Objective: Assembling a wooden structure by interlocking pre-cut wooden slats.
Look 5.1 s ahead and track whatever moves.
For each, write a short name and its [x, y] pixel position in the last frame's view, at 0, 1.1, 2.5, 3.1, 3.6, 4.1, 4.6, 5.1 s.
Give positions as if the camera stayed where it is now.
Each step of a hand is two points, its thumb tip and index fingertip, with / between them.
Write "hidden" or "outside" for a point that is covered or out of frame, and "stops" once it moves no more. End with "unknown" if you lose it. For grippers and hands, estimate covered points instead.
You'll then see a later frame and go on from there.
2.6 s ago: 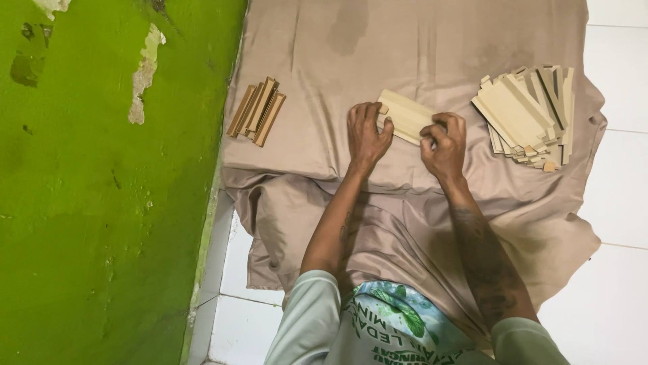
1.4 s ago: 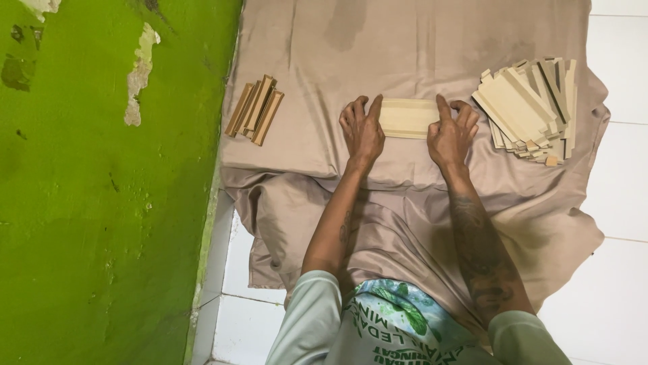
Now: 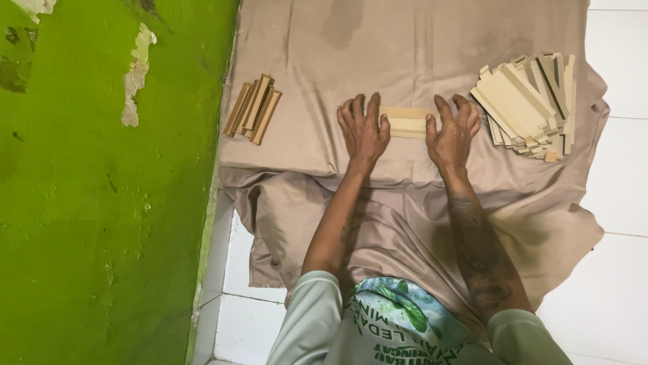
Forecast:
left hand: [383, 118]/[376, 97] [376, 122]/[388, 117] [387, 123]/[380, 122] [385, 138]/[385, 121] [385, 124]/[385, 119] [396, 127]/[376, 110] [375, 122]/[376, 104] [379, 130]/[383, 123]
right hand: [429, 118]/[437, 100] [439, 119]/[429, 116] [427, 136]/[435, 122] [421, 147]/[427, 124] [431, 121]/[441, 124] [407, 126]/[443, 110] [436, 125]/[453, 106] [430, 129]/[430, 117]

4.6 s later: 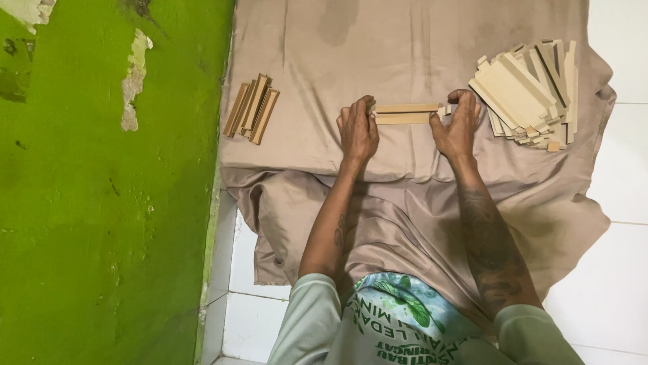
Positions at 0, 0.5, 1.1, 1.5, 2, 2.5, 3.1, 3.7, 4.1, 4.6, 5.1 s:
left hand: [372, 118]/[373, 99] [377, 126]/[381, 118] [386, 118]/[375, 118] [396, 117]/[375, 108] [381, 117]/[376, 101] [388, 126]/[381, 118] [384, 122]/[387, 119] stops
right hand: [434, 118]/[451, 98] [429, 123]/[428, 110] [419, 115]/[434, 115] [406, 115]/[441, 101] [430, 113]/[451, 98] [425, 128]/[427, 112] [423, 124]/[423, 119] [437, 119]/[437, 114] [437, 123]/[432, 114] [431, 125]/[429, 118] [424, 128]/[428, 121]

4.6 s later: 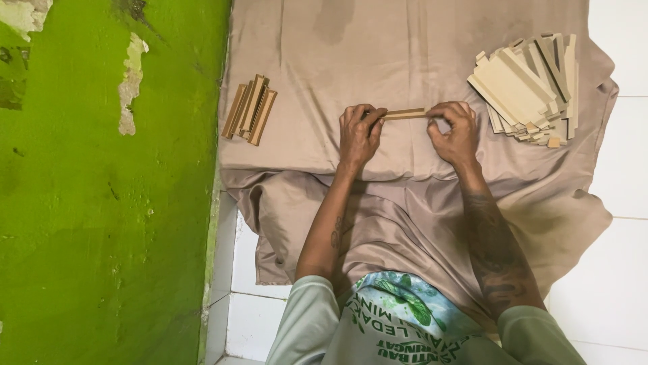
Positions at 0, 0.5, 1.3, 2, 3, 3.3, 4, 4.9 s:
tan pre-cut folding cardboard blank: [403, 114] [404, 116] [402, 94] [411, 109] [409, 114] [408, 114] [405, 118] [400, 117]
left hand: [382, 121]/[386, 114] [382, 121]/[387, 114] [405, 140]/[394, 117] [392, 128]/[392, 111] [389, 121]/[397, 111] [390, 121]/[393, 117] stops
right hand: [430, 123]/[427, 116] [423, 125]/[427, 119] [409, 143]/[406, 128] [422, 119]/[424, 99] [431, 117]/[430, 112] [434, 114]/[430, 110] [426, 113]/[429, 101] [420, 117]/[423, 100]

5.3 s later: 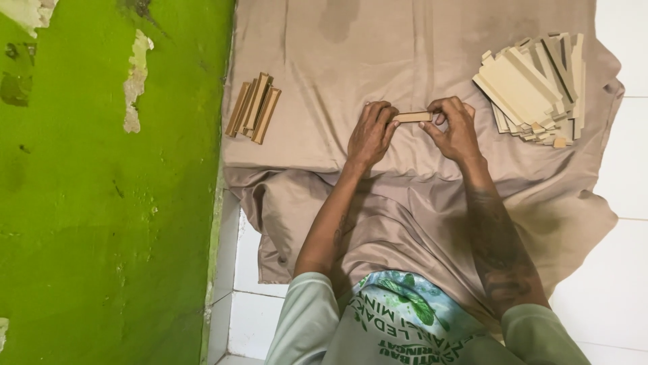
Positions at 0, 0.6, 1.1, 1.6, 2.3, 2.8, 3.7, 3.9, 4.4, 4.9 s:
tan pre-cut folding cardboard blank: [407, 118] [409, 121] [396, 115] [252, 110] [259, 104] stops
tan pre-cut folding cardboard blank: [518, 87] [518, 87] [518, 87] [518, 87] [518, 87] [517, 89] [409, 105] stops
left hand: [399, 123]/[397, 113] [401, 126]/[396, 117] [377, 123]/[375, 117] [261, 125]/[253, 121] [396, 118]/[377, 89] [395, 117]/[377, 91] [385, 124]/[384, 111] [384, 128]/[384, 116] [381, 113]/[376, 114] [395, 115]/[375, 112]
right hand: [421, 128]/[427, 107] [417, 130]/[419, 113] [420, 131]/[427, 103] [421, 127]/[427, 111] [429, 127]/[442, 101] [502, 110]/[508, 98] [436, 123]/[440, 113] [441, 123]/[444, 111] [432, 110]/[440, 111] [409, 114]/[443, 99]

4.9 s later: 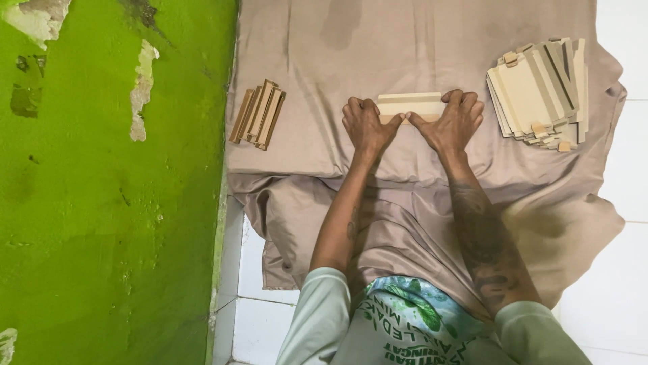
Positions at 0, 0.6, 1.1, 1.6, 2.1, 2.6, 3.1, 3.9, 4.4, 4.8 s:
left hand: [397, 119]/[377, 117] [390, 123]/[388, 110] [402, 132]/[407, 121] [382, 136]/[381, 128] [379, 129]/[375, 120] [382, 128]/[383, 119] [383, 128]/[381, 121] [388, 122]/[369, 122] [381, 122]/[364, 103] [377, 121]/[361, 107]
right hand: [412, 118]/[445, 103] [423, 124]/[427, 107] [421, 126]/[411, 122] [446, 121]/[443, 117] [434, 117]/[439, 117] [432, 117]/[437, 113] [425, 124]/[431, 122] [421, 118]/[447, 104] [426, 120]/[455, 98] [431, 118]/[441, 98]

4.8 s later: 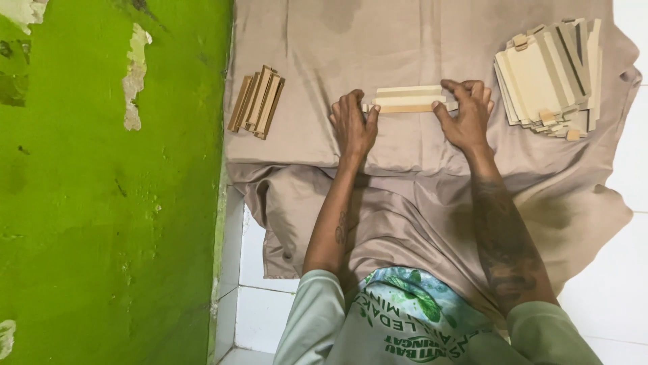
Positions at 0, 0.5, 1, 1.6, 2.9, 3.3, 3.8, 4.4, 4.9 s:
left hand: [378, 110]/[362, 96] [414, 127]/[381, 98] [398, 136]/[395, 99] [405, 132]/[397, 114] [393, 116]/[373, 106] [394, 117]/[377, 98] [388, 116]/[390, 108] [402, 121]/[405, 117] [390, 126]/[387, 120]
right hand: [434, 107]/[445, 86] [425, 127]/[432, 117] [433, 123]/[425, 93] [433, 114]/[447, 79] [424, 113]/[452, 90] [431, 112]/[459, 78] [445, 109]/[435, 105] [436, 116]/[416, 119] [446, 119]/[440, 113]

